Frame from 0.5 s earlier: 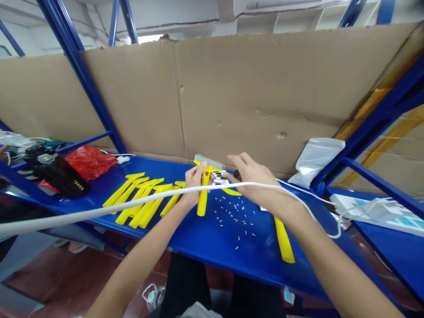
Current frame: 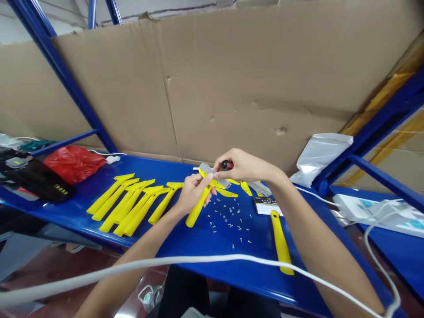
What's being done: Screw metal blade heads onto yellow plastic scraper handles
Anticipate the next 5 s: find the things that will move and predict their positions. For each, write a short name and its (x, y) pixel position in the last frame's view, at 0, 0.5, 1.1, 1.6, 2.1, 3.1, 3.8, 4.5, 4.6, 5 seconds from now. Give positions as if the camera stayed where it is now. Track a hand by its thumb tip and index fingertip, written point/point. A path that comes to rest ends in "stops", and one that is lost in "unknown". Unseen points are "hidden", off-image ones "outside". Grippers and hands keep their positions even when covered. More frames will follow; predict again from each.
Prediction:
yellow plastic scraper handle: (199, 205) (194, 192) (198, 197) (198, 198) (200, 206) (204, 204) (205, 201) stops
metal scraper blade: (213, 174) (197, 163) (202, 166) (205, 167) (219, 179) (217, 173) (216, 168) stops
yellow plastic clamp plate: (227, 193) (226, 193) (232, 155) (244, 120) (245, 129) (214, 177) (215, 174) stops
red and black screwdriver: (226, 165) (226, 182) (243, 154) (268, 142) (263, 155) (227, 167) (234, 161) stops
left hand: (213, 173)/(211, 185) (197, 162)/(196, 176) (204, 165)/(204, 179) (205, 166)/(205, 179) (221, 175)/(216, 190) (221, 179)/(219, 185) (218, 178)/(218, 185) (220, 180)/(221, 186) (220, 178)/(220, 183) (217, 176)/(219, 183)
right hand: (215, 175)/(217, 178) (225, 195)/(226, 190) (228, 158)/(225, 148) (244, 130)/(243, 119) (241, 126)/(248, 137) (212, 177)/(216, 176) (216, 170)/(216, 171) stops

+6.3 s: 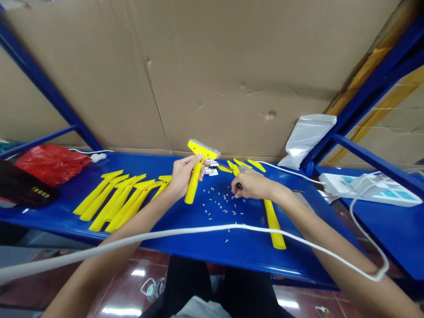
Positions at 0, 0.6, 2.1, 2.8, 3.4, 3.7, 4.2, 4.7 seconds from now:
yellow plastic scraper handle: (195, 178) (193, 187) (193, 185) (195, 190) (194, 190) (193, 185) (189, 180) (189, 183)
metal scraper blade: (206, 147) (206, 155) (204, 153) (204, 156) (203, 156) (203, 153) (196, 147) (199, 150)
yellow plastic clamp plate: (202, 151) (203, 160) (201, 158) (202, 161) (202, 161) (201, 158) (193, 151) (196, 155)
red and black screwdriver: (238, 186) hidden (229, 150) (225, 156) (224, 156) (233, 147) (226, 183) (227, 184)
small metal nut: hidden hidden (213, 155) (210, 166) (208, 166) (205, 162) (199, 156) (202, 159)
left hand: (204, 154)/(205, 162) (204, 161)/(208, 171) (203, 161)/(207, 170) (208, 164)/(210, 172) (207, 164)/(210, 171) (202, 160)/(207, 169) (195, 156)/(200, 165) (199, 156)/(203, 167)
right hand: (237, 196)/(234, 197) (233, 197)/(234, 198) (215, 154)/(215, 155) (210, 167)/(211, 164) (209, 167)/(210, 166) (218, 156)/(219, 156) (232, 195)/(231, 194) (231, 191)/(232, 191)

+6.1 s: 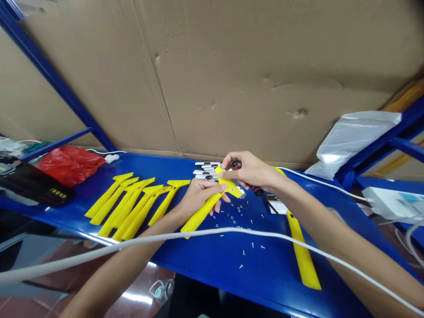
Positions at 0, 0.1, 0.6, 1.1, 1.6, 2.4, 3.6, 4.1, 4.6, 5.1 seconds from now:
yellow plastic scraper handle: (205, 210) (204, 209) (203, 210) (203, 208) (203, 207) (219, 175) (182, 179) (197, 184) (205, 199) (201, 200)
metal scraper blade: (237, 184) (237, 186) (237, 184) (238, 185) (235, 177) (249, 149) (194, 127) (214, 142) (223, 162) (221, 159)
red and black screwdriver: (237, 165) (237, 164) (236, 166) (239, 164) (244, 163) (276, 160) (299, 152) (261, 176) (253, 199) (272, 163)
left hand: (229, 185)/(229, 199) (228, 185)/(229, 199) (228, 185)/(227, 198) (228, 185)/(227, 199) (229, 180)/(225, 197) (223, 193)/(238, 170) (190, 153)/(184, 142) (210, 163)/(202, 155) (219, 176)/(215, 168) (216, 175)/(211, 167)
right hand: (219, 176)/(224, 172) (218, 175)/(224, 171) (219, 175)/(221, 176) (220, 174)/(224, 172) (223, 173)/(223, 173) (239, 152)/(241, 155) (252, 138)/(255, 150) (261, 189)/(256, 190) (266, 222)/(267, 216) (259, 177)/(259, 177)

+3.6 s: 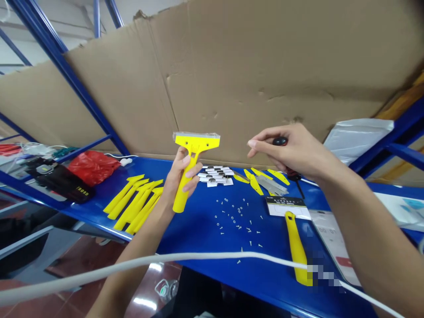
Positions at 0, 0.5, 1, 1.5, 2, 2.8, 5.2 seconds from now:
yellow plastic scraper handle: (186, 178) (199, 184) (207, 198) (203, 198) (205, 198) (207, 203) (205, 199)
metal scraper blade: (197, 135) (215, 148) (223, 165) (222, 162) (222, 163) (225, 167) (224, 167)
red and black screwdriver: (286, 156) (259, 178) (252, 200) (266, 166) (259, 166) (246, 174) (282, 133)
small metal screw: hidden hidden hidden (250, 174) (237, 172) (233, 181) (230, 173)
left hand: (193, 157)/(189, 148) (211, 166)/(204, 159) (220, 178)/(217, 171) (216, 177)/(213, 169) (219, 178)/(214, 172) (223, 183)/(220, 177) (220, 179)/(216, 173)
right hand: (245, 144)/(249, 154) (259, 191)/(255, 191) (264, 221)/(264, 216) (255, 178)/(255, 179) (241, 171)/(240, 172) (240, 181)/(238, 183) (255, 150)/(283, 116)

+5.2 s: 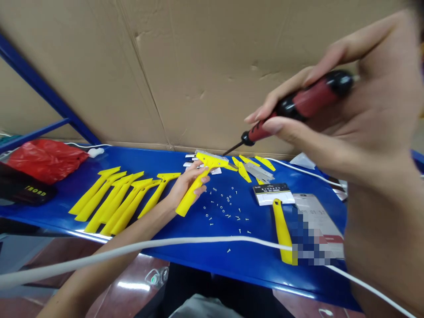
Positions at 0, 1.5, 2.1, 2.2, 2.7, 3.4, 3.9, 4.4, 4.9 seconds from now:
red and black screwdriver: (291, 108) (242, 131) (243, 133) (243, 133) (243, 128) (243, 134) (252, 133) (253, 137) (249, 132)
small metal screw: (219, 162) (217, 168) (214, 169) hidden hidden hidden hidden hidden hidden
right hand: (256, 131)/(291, 85) (228, 145)/(229, 121) (239, 149)/(238, 128) (238, 148)/(234, 127) (228, 138)/(237, 117) (235, 149)/(238, 134) (237, 147)/(240, 126) (244, 152)/(241, 140) (236, 152)/(240, 130)

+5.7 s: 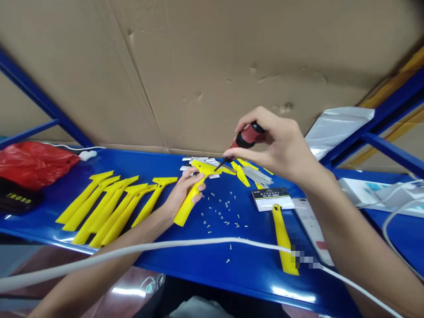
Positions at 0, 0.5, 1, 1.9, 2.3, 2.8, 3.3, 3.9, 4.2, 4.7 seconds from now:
red and black screwdriver: (244, 140) (240, 138) (245, 137) (236, 140) (244, 140) (246, 148) (248, 143) (249, 142) (247, 142) (244, 140)
right hand: (226, 156)/(239, 138) (222, 157)/(236, 134) (225, 144)/(246, 131) (216, 158)/(228, 140) (232, 147)/(233, 135) (237, 155)/(234, 151) (238, 152)/(231, 130) (237, 155)/(235, 135) (237, 157)/(234, 136) (230, 160)/(231, 133)

